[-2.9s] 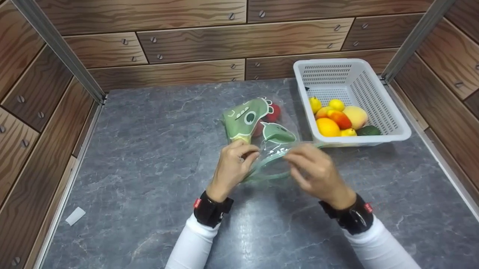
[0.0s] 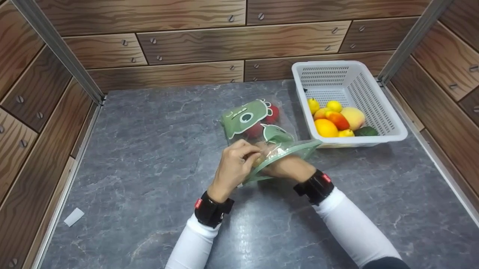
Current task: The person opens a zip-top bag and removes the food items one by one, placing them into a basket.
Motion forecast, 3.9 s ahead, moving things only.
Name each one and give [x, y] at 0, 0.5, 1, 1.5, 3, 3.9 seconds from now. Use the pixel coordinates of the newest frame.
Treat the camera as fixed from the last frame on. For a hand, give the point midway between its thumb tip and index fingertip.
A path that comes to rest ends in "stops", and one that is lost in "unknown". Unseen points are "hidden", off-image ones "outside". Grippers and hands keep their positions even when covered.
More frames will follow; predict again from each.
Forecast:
pale yellow-green pear: hidden [268, 164] [278, 171] [297, 152] [327, 103] [318, 109]
right hand: [262, 164] [271, 166] [281, 172] [300, 155] [330, 105] [326, 111]

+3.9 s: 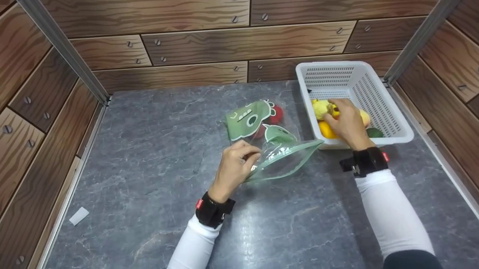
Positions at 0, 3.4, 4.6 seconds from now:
pinkish-red apple: [258, 132] [267, 158] [294, 169]
right hand: [330, 112] [269, 165] [296, 171]

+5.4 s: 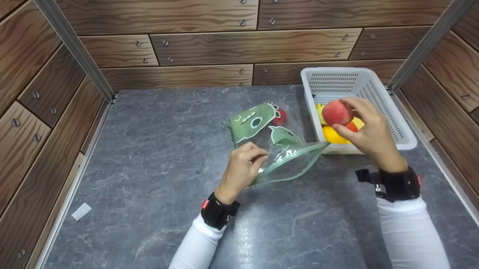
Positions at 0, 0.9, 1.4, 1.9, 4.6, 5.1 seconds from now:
pinkish-red apple: [338, 114] [351, 110] [348, 112] stops
right hand: [342, 119] [354, 112] [353, 113] [350, 114] unknown

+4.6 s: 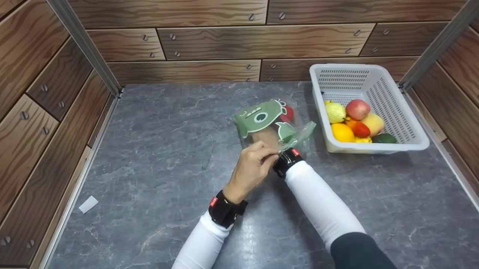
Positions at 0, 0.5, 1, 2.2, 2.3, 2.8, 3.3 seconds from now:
yellow lemon: hidden hidden [272, 159] [344, 143] [353, 134] [360, 129] [362, 132]

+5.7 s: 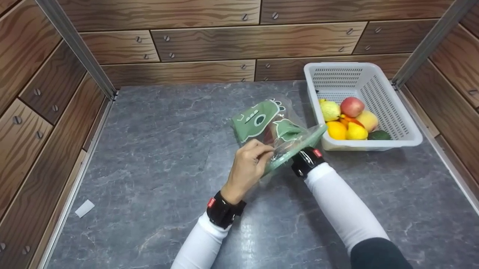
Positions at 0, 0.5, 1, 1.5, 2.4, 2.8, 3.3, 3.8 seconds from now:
red bell pepper: hidden [275, 153] [291, 168] [320, 159] [362, 122] [378, 116] [383, 125] [382, 126]

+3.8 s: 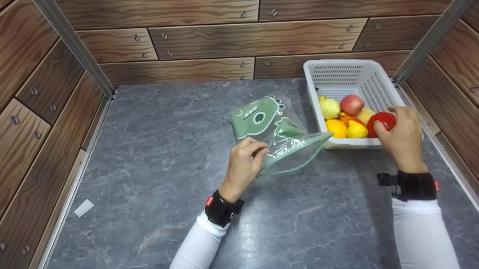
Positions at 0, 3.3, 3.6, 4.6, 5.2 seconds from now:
clear zip-top bag with green dinosaur print: [275, 133] [269, 128] [268, 128] [261, 127] [262, 127]
yellow-red mango: hidden hidden [263, 155] [315, 122] [336, 107]
left hand: [274, 152] [261, 145] stops

